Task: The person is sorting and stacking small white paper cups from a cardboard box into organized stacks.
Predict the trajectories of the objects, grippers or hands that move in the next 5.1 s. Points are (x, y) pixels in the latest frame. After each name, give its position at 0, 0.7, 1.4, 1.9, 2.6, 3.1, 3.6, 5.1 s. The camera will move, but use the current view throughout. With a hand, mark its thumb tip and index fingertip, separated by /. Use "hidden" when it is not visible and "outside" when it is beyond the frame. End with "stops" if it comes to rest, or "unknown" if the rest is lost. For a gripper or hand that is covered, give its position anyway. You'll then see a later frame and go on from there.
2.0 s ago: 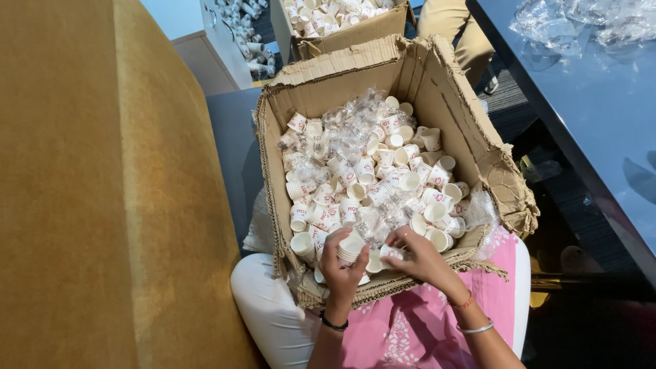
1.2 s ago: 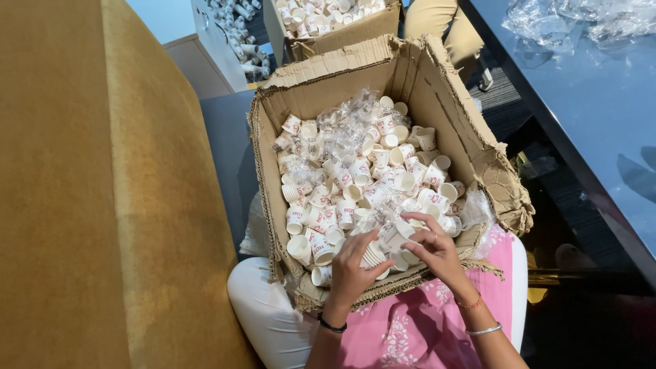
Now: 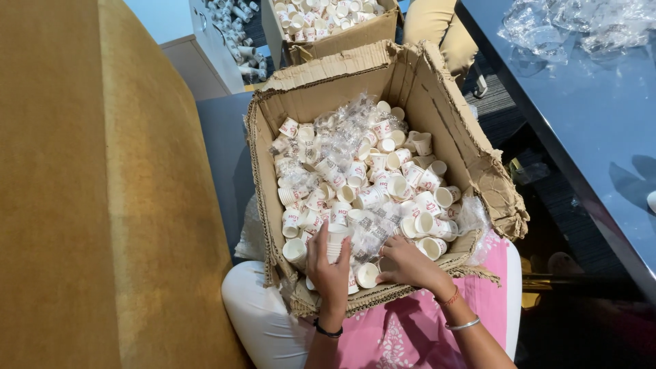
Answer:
stack of white paper cups: (335, 244) (367, 255) (367, 247) (366, 248) (362, 242) (372, 243) (364, 246) (372, 247)
white paper cup with red print: (367, 275) (381, 241) hidden hidden hidden hidden hidden hidden
white paper cup with red print: hidden hidden hidden hidden (401, 212) (387, 227) hidden hidden
left hand: (348, 240)/(328, 222) (385, 257)/(372, 229) (378, 250)/(362, 226) (378, 249)/(365, 228) (374, 245)/(355, 218) (381, 250)/(370, 226) (380, 248)/(363, 228) (384, 254)/(373, 224)
right hand: (380, 282)/(382, 256) (395, 250)/(389, 229) (392, 245)/(399, 223) (399, 254)/(398, 243) (409, 226)/(411, 205) (397, 240)/(398, 216) (401, 232)/(398, 218) (390, 247)/(388, 231)

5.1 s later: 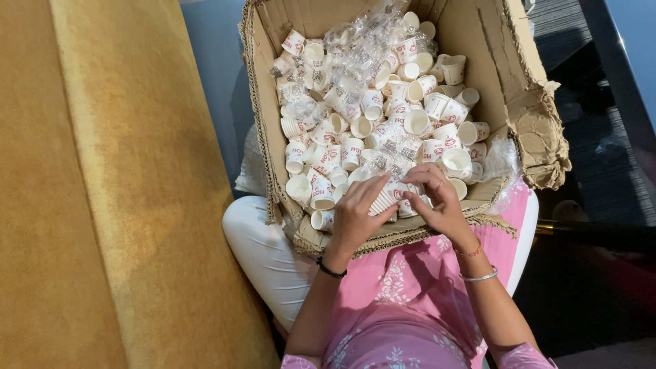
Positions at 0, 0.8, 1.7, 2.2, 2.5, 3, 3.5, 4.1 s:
stack of white paper cups: (383, 199) (387, 197) (387, 196) (390, 200) (385, 197) (333, 198) (383, 202) (381, 202)
clear printed plastic sleeve: (390, 156) (390, 156) (390, 156) (390, 156) (390, 156) (388, 172) stops
left hand: (394, 207)/(387, 174) (395, 207)/(389, 178) (395, 206)/(390, 178) (398, 209)/(400, 180) (391, 204)/(387, 181) (354, 195)/(324, 191) (399, 207)/(386, 183) (395, 203)/(383, 183)
right hand: (403, 200)/(404, 183) (410, 197)/(409, 184) (413, 193)/(415, 178) (410, 197)/(432, 156) (411, 191)/(422, 154) (395, 208)/(399, 177) (431, 180)/(428, 169) (399, 204)/(400, 187)

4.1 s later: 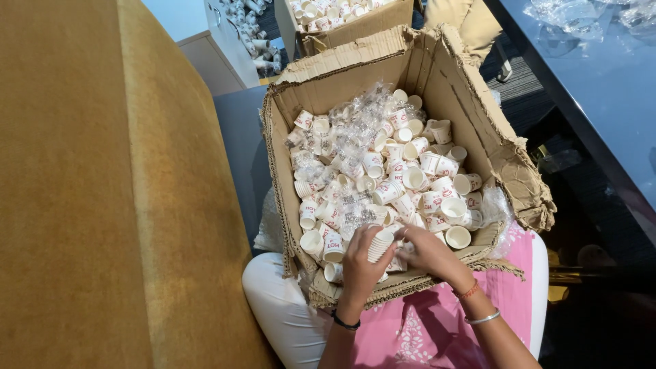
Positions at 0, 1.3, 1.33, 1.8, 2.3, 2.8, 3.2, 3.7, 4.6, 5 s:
stack of white paper cups: (380, 245) (393, 250) (393, 248) (394, 252) (390, 249) (390, 244) (400, 248) (395, 242) (397, 245) (395, 247)
left hand: (394, 246)/(380, 228) (405, 257)/(397, 222) (404, 256)/(397, 223) (406, 260)/(402, 226) (403, 256)/(394, 225) (402, 252)/(393, 224) (406, 264)/(403, 221) (404, 256)/(403, 225) stops
right hand: (400, 247)/(399, 231) (405, 238)/(407, 223) (406, 237)/(408, 223) (402, 244)/(401, 233) (405, 239)/(401, 238) (423, 250)/(423, 228) (413, 249)/(403, 218) (443, 213)/(445, 204) (424, 224)/(427, 214) (425, 228)/(433, 218)

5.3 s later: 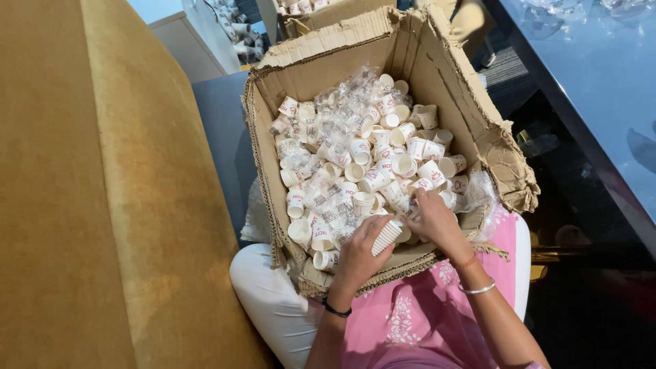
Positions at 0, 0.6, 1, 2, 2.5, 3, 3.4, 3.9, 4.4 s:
stack of white paper cups: (386, 236) (388, 237) (373, 227) (393, 240) (384, 231) (379, 233) (385, 238) (395, 251) (375, 230)
white paper cup with red print: hidden hidden hidden hidden hidden (401, 210) (400, 229) hidden hidden
white paper cup with red print: hidden hidden hidden (442, 198) (442, 198) (442, 198) (442, 198) (442, 198) (417, 198)
left hand: (392, 246)/(388, 214) (391, 249)/(390, 214) (381, 235)/(367, 204) (396, 254)/(400, 218) (387, 245)/(387, 212) (383, 243)/(379, 210) (389, 251)/(377, 215) (403, 264)/(395, 229) (390, 240)/(370, 209)
right hand: (411, 219)/(419, 194) (402, 236)/(392, 210) (407, 234)/(402, 226) (402, 221)/(399, 220) (414, 214)/(418, 213) (412, 220)/(412, 214) (408, 230)/(403, 198) (408, 247)/(391, 215) (431, 198)/(427, 192)

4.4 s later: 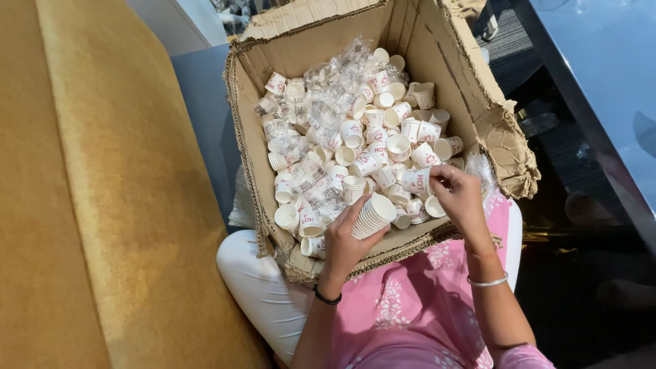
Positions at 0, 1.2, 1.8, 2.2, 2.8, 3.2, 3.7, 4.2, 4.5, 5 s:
stack of white paper cups: (372, 216) (446, 222) (454, 223) (435, 226) (446, 222) (476, 216) (435, 221) (416, 243) (405, 238) (393, 214)
clear printed plastic sleeve: (322, 187) (329, 172) (349, 146) (349, 133) (337, 129) (359, 144) (376, 139) (382, 160) (374, 182) (378, 194)
left hand: (388, 226)/(368, 194) (316, 144)/(311, 143) (353, 144)/(352, 139) (361, 145)/(342, 124) (365, 169)/(370, 153) (408, 169)/(388, 157) (399, 182)/(396, 167) (379, 213)/(380, 212) (377, 225)/(378, 223) (387, 244)/(385, 242)
right hand: (431, 182)/(427, 175) (473, 217)/(441, 200) (486, 224)/(465, 204) (464, 229)/(444, 209) (473, 227)/(457, 207) (509, 225)/(488, 203) (451, 241)/(441, 209) (421, 262)/(418, 224) (408, 264)/(409, 217) (402, 236)/(412, 207)

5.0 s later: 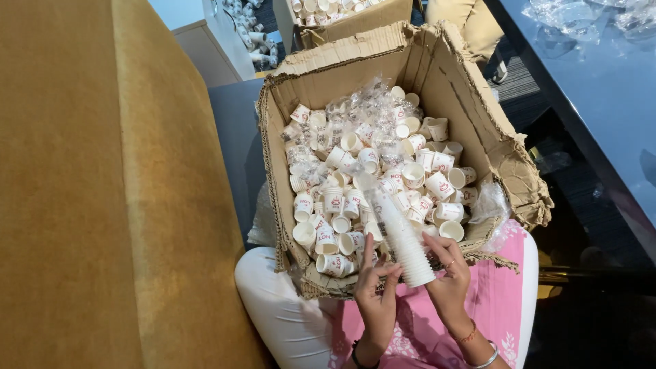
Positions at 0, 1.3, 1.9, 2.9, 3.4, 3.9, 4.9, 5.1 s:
stack of white paper cups: (404, 240) (416, 230) (408, 212) (623, 229) hidden hidden hidden hidden
clear printed plastic sleeve: (390, 220) (416, 230) (408, 212) (623, 229) hidden hidden hidden hidden
left hand: (399, 268)/(397, 266) (400, 259)/(401, 230) (409, 255)/(407, 228) (397, 242)/(384, 222) (394, 251)/(383, 234) (389, 246)/(387, 244) (400, 246)/(377, 215) (397, 247)/(383, 224)
right hand: (413, 262)/(423, 233) (421, 280)/(414, 266) (417, 250)/(426, 234) (579, 225)/(620, 211) unknown

